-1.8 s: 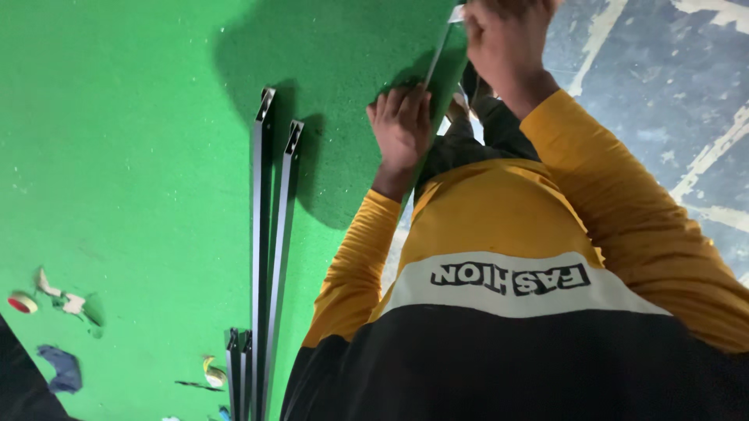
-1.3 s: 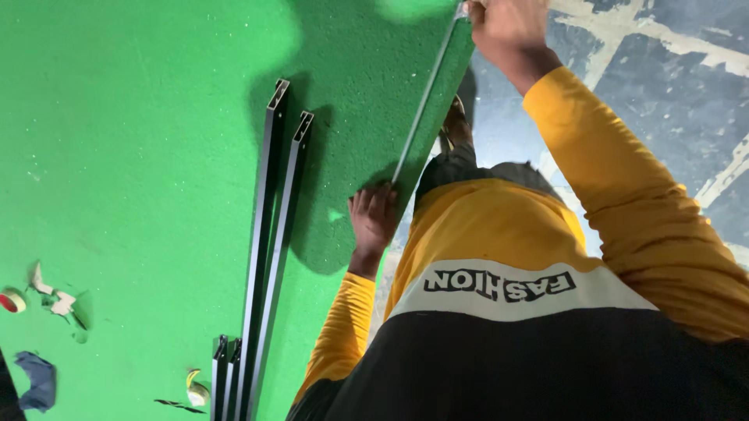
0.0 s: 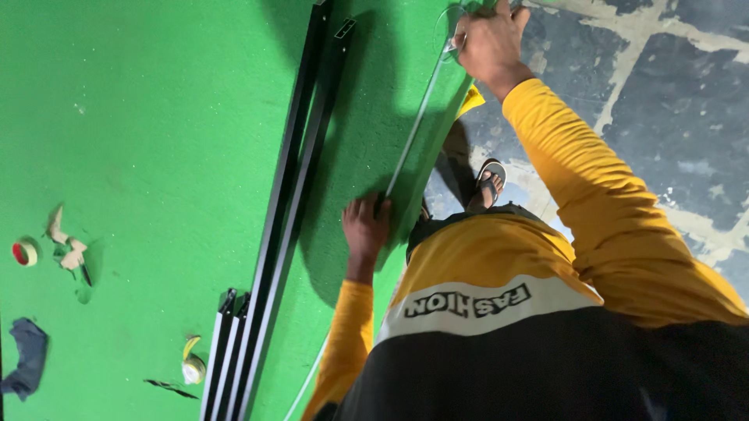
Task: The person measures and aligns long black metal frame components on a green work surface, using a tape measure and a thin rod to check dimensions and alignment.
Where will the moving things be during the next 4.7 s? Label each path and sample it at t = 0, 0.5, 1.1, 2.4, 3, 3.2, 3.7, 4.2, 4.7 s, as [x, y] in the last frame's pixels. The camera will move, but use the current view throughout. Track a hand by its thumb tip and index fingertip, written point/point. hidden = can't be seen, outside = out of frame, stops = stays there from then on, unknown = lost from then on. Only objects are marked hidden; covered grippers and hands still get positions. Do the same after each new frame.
long translucent plastic strip: [401, 161] [391, 176] [387, 181] [383, 180] [383, 182] [383, 188] [379, 190] [381, 192] [370, 180]
small metal blade: [453, 43] [441, 69] [477, 97] [496, 65] [480, 80] [460, 75] [444, 88] [452, 101] [572, 164]
left hand: [389, 198]/[380, 193] [377, 213]/[375, 209] [375, 215]/[372, 212] [371, 206]/[367, 205] [375, 208]/[372, 205] [375, 211]/[371, 209] [372, 217]/[369, 214] [373, 218]/[370, 215] [364, 208]/[362, 203]
right hand: [462, 41]/[461, 40] [451, 76]/[451, 81] [479, 89]/[486, 85] [501, 70]/[501, 78] [460, 73]/[473, 75] [433, 82]/[441, 65] [426, 85]/[428, 79] [428, 116]/[428, 116] [545, 169]/[545, 180]

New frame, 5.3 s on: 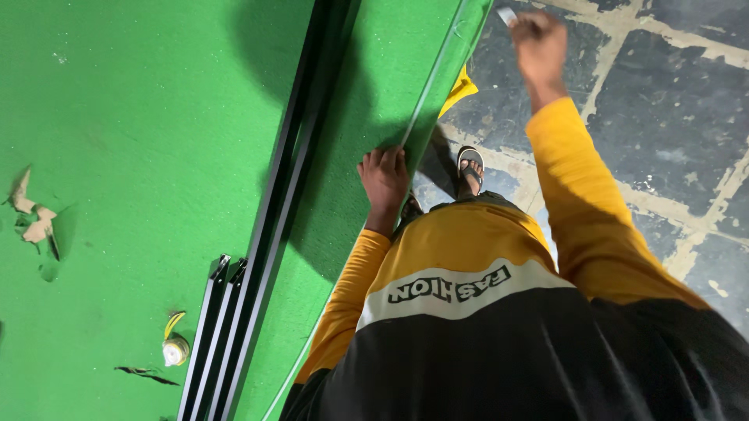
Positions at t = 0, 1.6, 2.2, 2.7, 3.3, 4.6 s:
long translucent plastic strip: [412, 122] [420, 110] [406, 135] [391, 167] [399, 136] [381, 179]
small metal blade: [508, 16] [465, 16] [433, 91] [442, 69] [448, 50] [441, 58]
left hand: [400, 152]/[398, 147] [408, 140]/[408, 133] [399, 168]/[391, 162] [373, 216]/[373, 208] [387, 168]/[387, 163] [367, 218]/[363, 209]
right hand: [514, 22]/[516, 25] [477, 20]/[471, 23] [442, 89]/[441, 82] [459, 61]/[453, 61] [464, 49]/[456, 49] [454, 59]/[449, 56]

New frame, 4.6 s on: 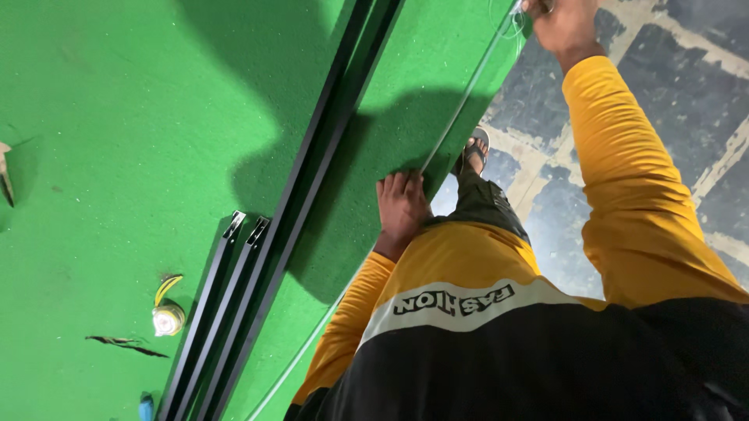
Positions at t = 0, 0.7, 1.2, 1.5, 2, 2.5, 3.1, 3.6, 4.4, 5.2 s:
long translucent plastic strip: [442, 138] [424, 166] [383, 242] [375, 253] [344, 304] [328, 328] [315, 343] [321, 351] [328, 344] [323, 351]
small metal blade: [518, 7] [447, 131] [447, 134] [413, 194] [405, 209] [396, 219] [381, 252] [400, 216] [405, 197] [344, 318]
left hand: [420, 181]/[417, 170] [412, 196]/[409, 185] [361, 277]/[363, 270] [363, 276]/[363, 271] [333, 326]/[323, 319] [316, 345]/[312, 347] [310, 359]/[306, 357] [308, 377]/[306, 371] [316, 365]/[315, 360] [318, 367]/[317, 363]
right hand: [534, 11]/[529, 6] [462, 134]/[456, 133] [461, 136]/[453, 134] [426, 196]/[422, 192] [418, 208]/[414, 206] [414, 227]/[408, 227] [393, 256]/[387, 255] [417, 219]/[410, 217] [419, 200]/[415, 196] [353, 318]/[349, 318]

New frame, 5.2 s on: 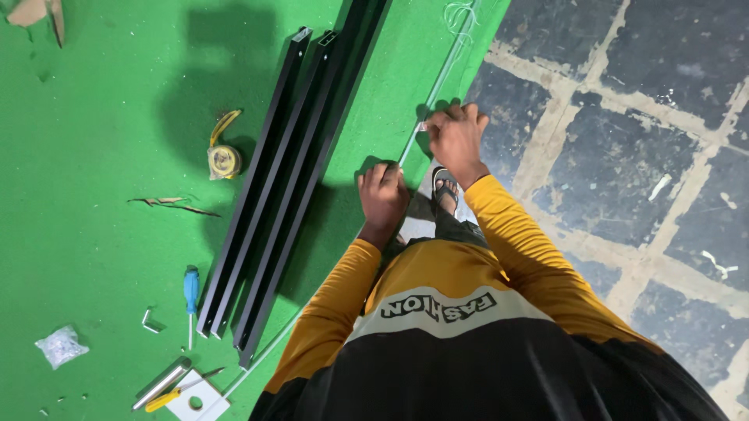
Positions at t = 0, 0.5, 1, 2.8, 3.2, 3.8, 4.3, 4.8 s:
long translucent plastic strip: [406, 150] [385, 190] [405, 155] [405, 156] [403, 159] [382, 200] [406, 152] [404, 160]
small metal blade: [423, 126] [425, 113] [456, 46] hidden [426, 115] [426, 116] [452, 50] [418, 136]
left hand: [399, 172]/[398, 167] [356, 248]/[355, 241] [394, 183]/[391, 173] [394, 181]/[394, 174] [394, 182]/[394, 175] [366, 234]/[365, 232] [397, 178]/[395, 176] [398, 183]/[397, 179]
right hand: [432, 126]/[429, 124] [440, 116]/[434, 110] [474, 49]/[465, 47] unknown

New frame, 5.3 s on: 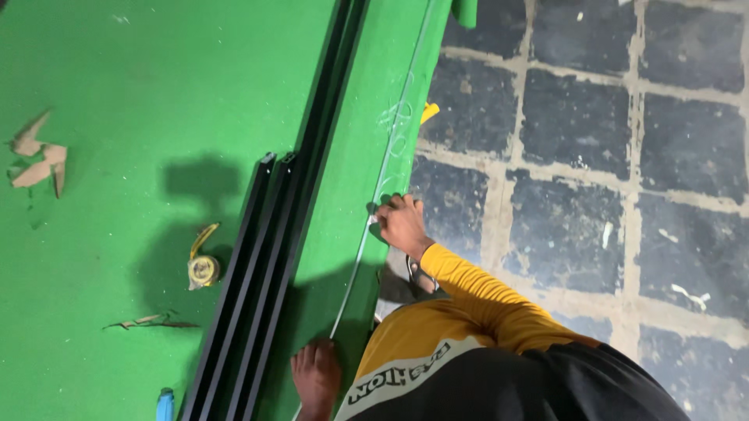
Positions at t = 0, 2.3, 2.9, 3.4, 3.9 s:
long translucent plastic strip: [365, 240] [338, 303] [355, 276] [368, 246] [351, 303]
small metal blade: [373, 219] [377, 208] [360, 264] [360, 268] [359, 275]
left hand: [330, 345]/[328, 340] [330, 332]/[327, 330] [331, 365]/[325, 367] [316, 408]/[313, 407] [319, 420]/[319, 413]
right hand: [385, 221]/[381, 217] [387, 213]/[380, 213] [370, 273]/[366, 261] [368, 270]/[364, 260] [363, 286]/[359, 274]

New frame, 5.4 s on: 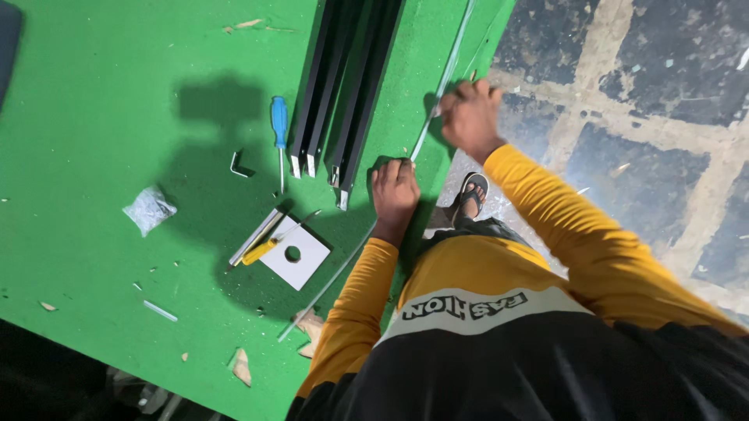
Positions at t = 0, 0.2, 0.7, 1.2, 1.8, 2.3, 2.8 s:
long translucent plastic strip: [421, 137] [417, 143] [407, 161] [415, 140] [430, 105] [417, 121] [413, 136]
small metal blade: [437, 111] [431, 121] [437, 108] [445, 80] [420, 145] [420, 143] [396, 206]
left hand: [410, 166]/[409, 162] [412, 171]/[407, 164] [368, 242]/[368, 233] [390, 210]/[391, 202] [391, 220]/[389, 208] [368, 273]/[365, 264] [365, 273]/[365, 267]
right hand: [450, 114]/[445, 108] [443, 126]/[439, 120] [452, 109]/[446, 104] [459, 79]/[451, 80] [434, 148]/[428, 143] [432, 145]/[426, 142] [409, 211]/[401, 206]

